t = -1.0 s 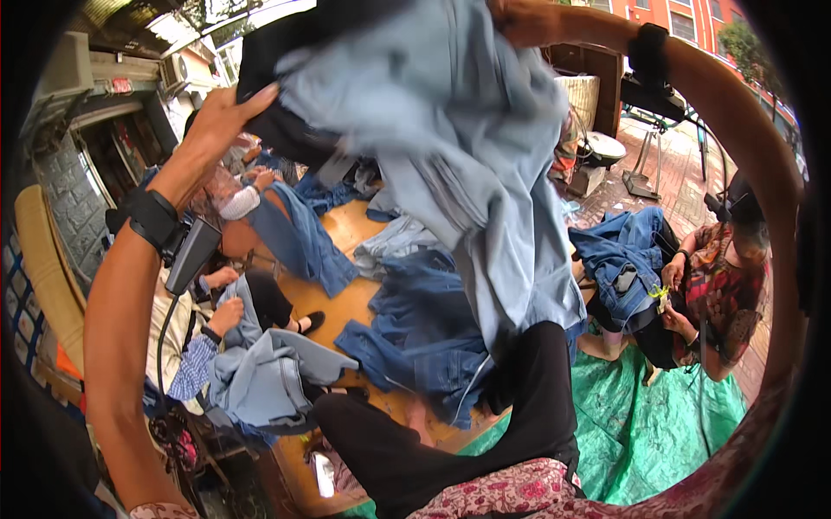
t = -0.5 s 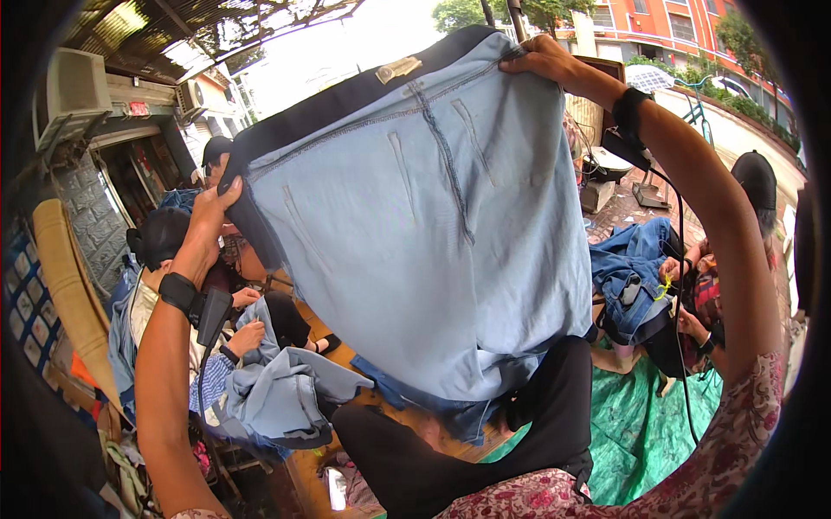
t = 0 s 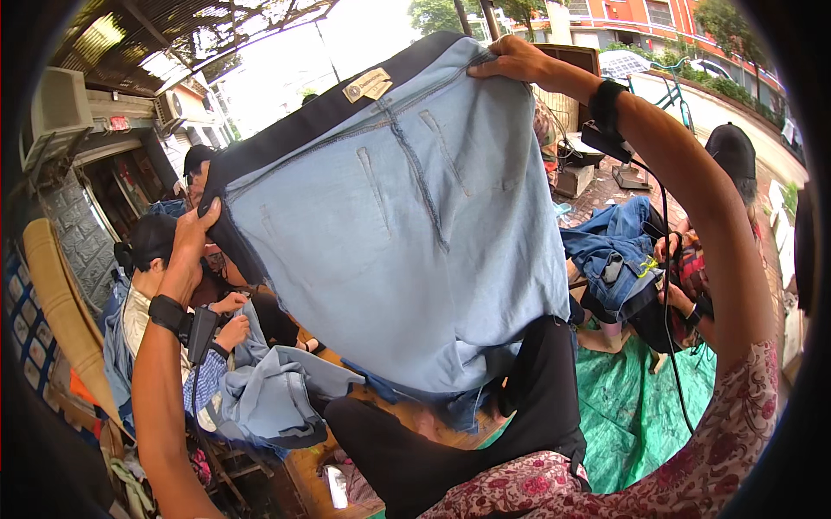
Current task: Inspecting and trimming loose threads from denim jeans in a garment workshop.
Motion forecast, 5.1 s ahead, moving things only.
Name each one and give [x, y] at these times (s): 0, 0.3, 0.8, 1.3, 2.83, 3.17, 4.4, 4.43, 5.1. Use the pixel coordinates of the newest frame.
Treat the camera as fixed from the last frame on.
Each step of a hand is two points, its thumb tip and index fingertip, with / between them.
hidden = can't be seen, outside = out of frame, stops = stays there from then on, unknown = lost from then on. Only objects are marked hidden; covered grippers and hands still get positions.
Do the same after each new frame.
light blue inside-out jeans with black waistband: [403, 227] [390, 238] [384, 271] [413, 311] [361, 298] [332, 389] [302, 469] [302, 469] [332, 477]
left hand: [218, 200]/[223, 212] [220, 212]/[224, 224] [232, 230]/[233, 239] [338, 226]/[343, 223] [164, 172]/[171, 177] outside outside outside outside
right hand: [468, 74]/[485, 73] [469, 87]/[488, 86] [467, 96]/[474, 91] [330, 186]/[317, 183] [455, 337]/[455, 317] [450, 486]/[442, 473] [448, 508]/[441, 499] [456, 518]/[447, 510] [452, 457]/[445, 449]

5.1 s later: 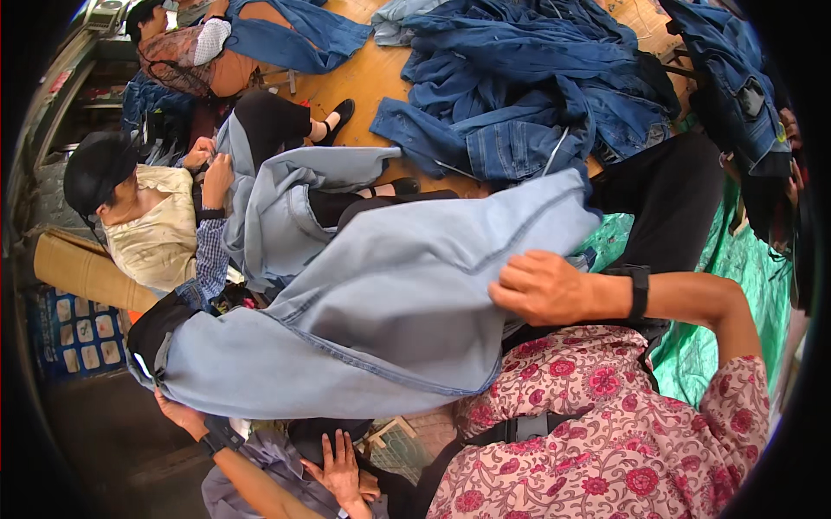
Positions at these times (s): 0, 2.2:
light blue inside-out jeans with black waistband: [370, 311] [509, 220]
left hand: [301, 460]/[325, 433] [475, 194]/[476, 170]
right hand: [515, 298]/[507, 288] [520, 246]/[509, 215]

